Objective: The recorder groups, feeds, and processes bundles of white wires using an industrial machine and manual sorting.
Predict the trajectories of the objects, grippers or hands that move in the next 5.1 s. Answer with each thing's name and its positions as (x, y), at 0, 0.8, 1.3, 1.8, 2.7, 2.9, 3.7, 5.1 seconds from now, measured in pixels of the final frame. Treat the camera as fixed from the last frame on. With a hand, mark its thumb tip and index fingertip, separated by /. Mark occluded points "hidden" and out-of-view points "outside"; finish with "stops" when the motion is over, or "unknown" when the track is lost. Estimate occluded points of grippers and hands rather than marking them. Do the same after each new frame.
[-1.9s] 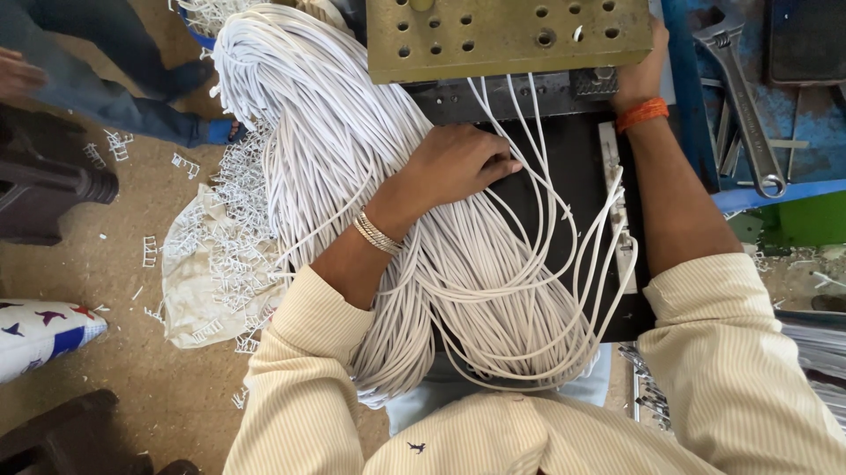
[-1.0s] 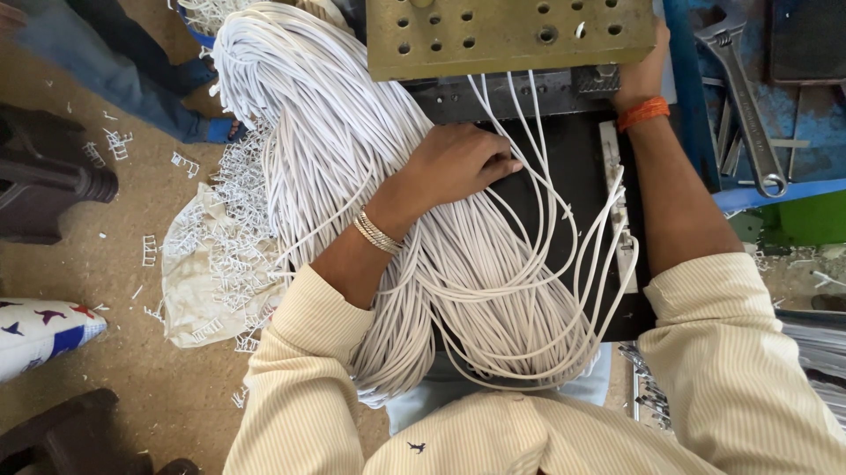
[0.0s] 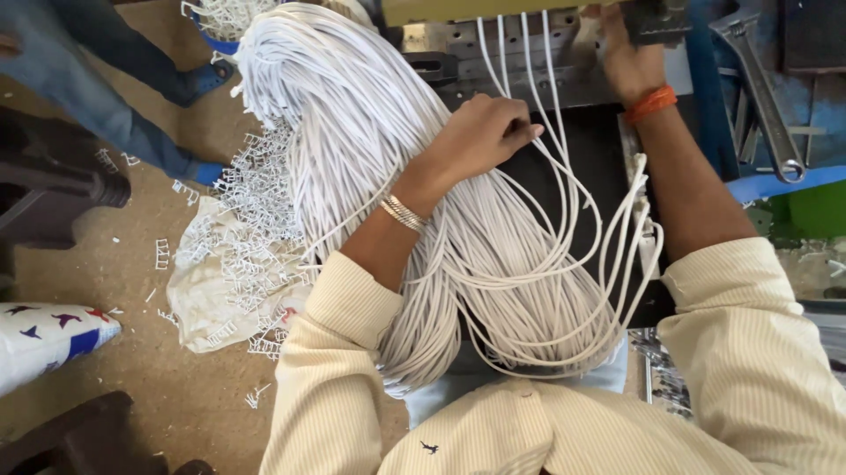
bunch of four white cables: (562, 165) (547, 163) (546, 161) (550, 156) (278, 353) hidden hidden hidden
bunch of four white cables: (621, 264) (621, 264) (621, 264) (621, 264) (621, 264) (621, 264) (593, 248) (551, 126)
metal connector holder bar: (640, 198) (640, 198) (640, 198) (640, 198) (640, 198) (640, 198) (620, 196) hidden
metal connector holder bar: hidden hidden hidden hidden (640, 101) (629, 119) (651, 142) (651, 142)
white plastic runner scrap: hidden (494, 6) (424, 72) (337, 148) (337, 148) (337, 148) (167, 223) hidden
left hand: (541, 128)/(518, 132) (536, 133)/(513, 137) (529, 132)/(512, 132) (530, 117)/(507, 109) (235, 328)/(247, 304) (270, 334)/(261, 310) (229, 180)/(205, 156) (552, 71)/(513, 116)
right hand: (608, 13)/(605, 18) outside (544, 126)/(524, 84) outside (679, 152)/(692, 162) (668, 174)/(677, 169) (636, 240)/(649, 222) outside

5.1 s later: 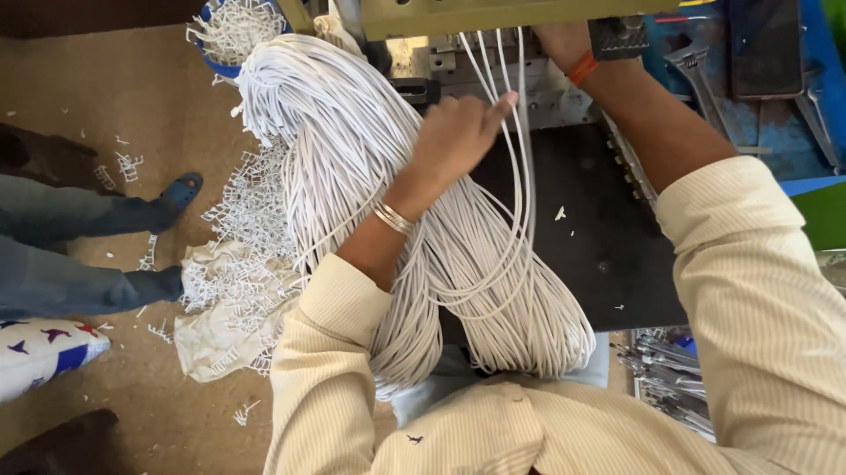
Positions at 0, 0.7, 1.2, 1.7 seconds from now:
left hand: (512, 102)/(481, 143) (469, 71)/(459, 38) (468, 69)/(461, 40) (484, 76)/(477, 40)
right hand: (537, 12)/(534, 5) (523, 30)/(535, 17) unknown

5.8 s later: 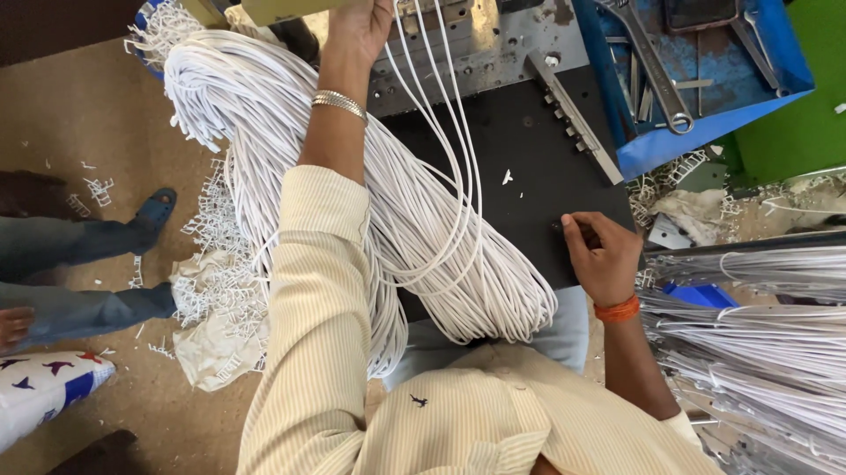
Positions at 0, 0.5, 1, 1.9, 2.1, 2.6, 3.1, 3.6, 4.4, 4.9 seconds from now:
metal connector holder bar: (575, 119) (575, 119) (575, 119) (575, 119) (575, 119) (575, 119) (575, 119) (575, 119) (564, 141) (546, 159)
right hand: (566, 216)/(572, 216) (567, 216)/(572, 214) (564, 217)/(570, 217) (547, 277)/(550, 222) (562, 272)/(552, 222) (565, 265)/(554, 218) (533, 272)/(531, 218) (442, 461)/outside (582, 191)/(588, 164) (577, 203)/(572, 185)

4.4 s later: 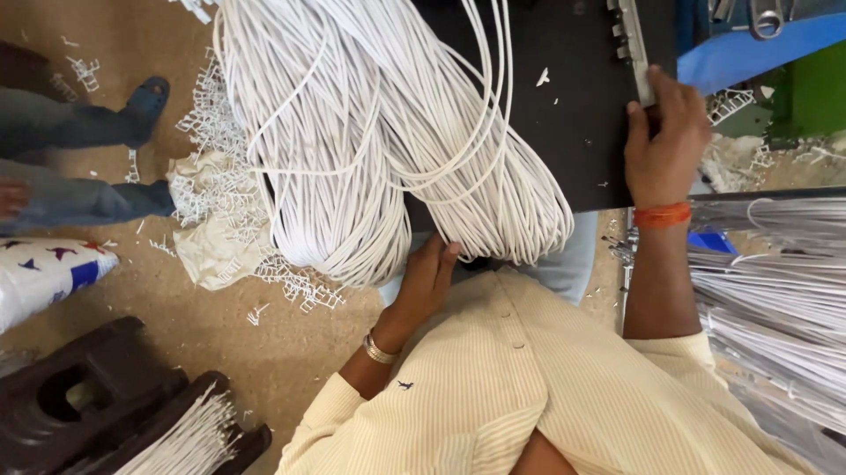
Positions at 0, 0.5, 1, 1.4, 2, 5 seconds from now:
bunch of four white cables: hidden (444, 226) (439, 231) (460, 250) (640, 157) (594, 171)
metal connector holder bar: (633, 40) (608, 60) (607, 56) (598, 62) (598, 62) (667, 62)
left hand: (454, 245)/(454, 239) (457, 239)/(445, 240) (452, 235)/(443, 241) (449, 217)/(478, 221) (599, 197)/(585, 184) (669, 38)/(657, 24)
right hand: (640, 108)/(657, 72) (633, 121)/(631, 99) (633, 122)/(633, 103) (493, 309)/(483, 266) (630, 170)/(649, 156) (680, 110)/(648, 79)

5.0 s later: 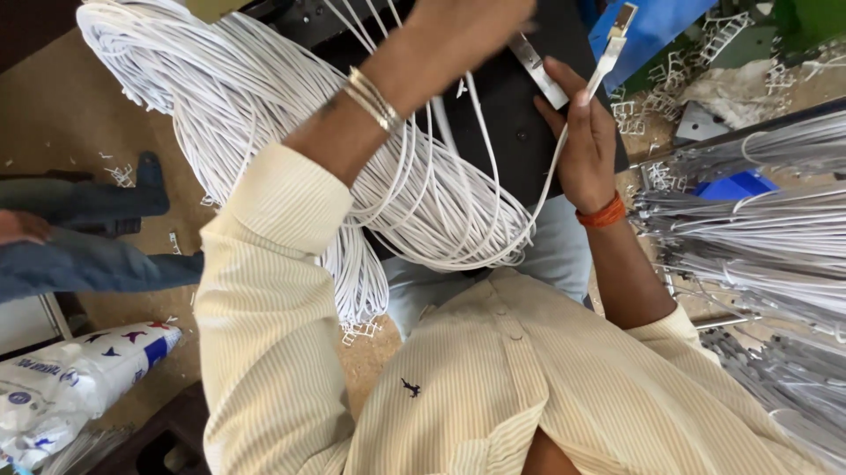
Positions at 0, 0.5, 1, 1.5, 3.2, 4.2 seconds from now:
bunch of four white cables: (377, 24) (377, 24) (377, 24) (377, 24) (377, 24) (351, 81)
bunch of four white cables: (529, 172) (521, 155) (502, 168) (504, 166) (468, 140) (468, 140)
metal connector holder bar: (531, 63) (542, 77) (531, 60) (529, 59) (488, 66) (431, 72)
left hand: (560, 22)/(547, 11) (565, 17)/(561, 22) unknown
right hand: (585, 94)/(554, 67) (553, 105)/(534, 97) (574, 93)/(534, 115) (571, 93)/(532, 114) (516, 115)/(521, 81) outside

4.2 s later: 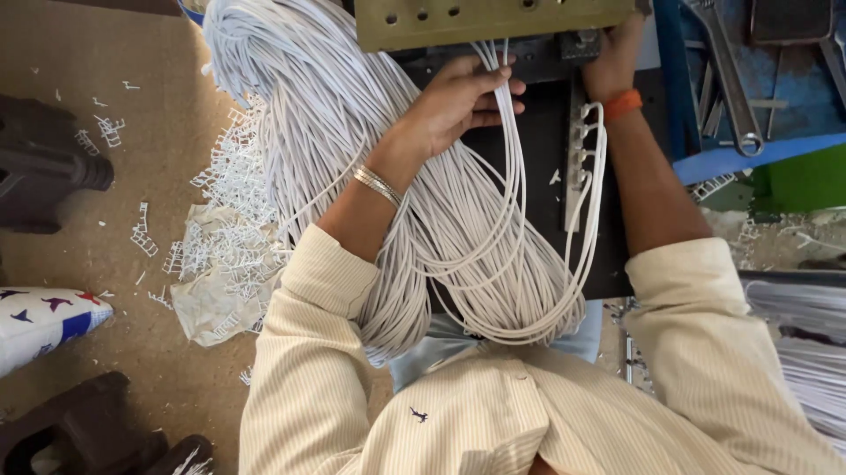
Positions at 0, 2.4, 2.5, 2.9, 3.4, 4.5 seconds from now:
bunch of four white cables: (510, 132) (501, 106) (500, 104) (507, 111) (511, 110) (240, 274)
left hand: (500, 60)/(511, 62) (501, 55)/(512, 62) (500, 55)/(510, 60) (508, 57)/(514, 64) (507, 59)/(518, 61) (260, 273)/(282, 268)

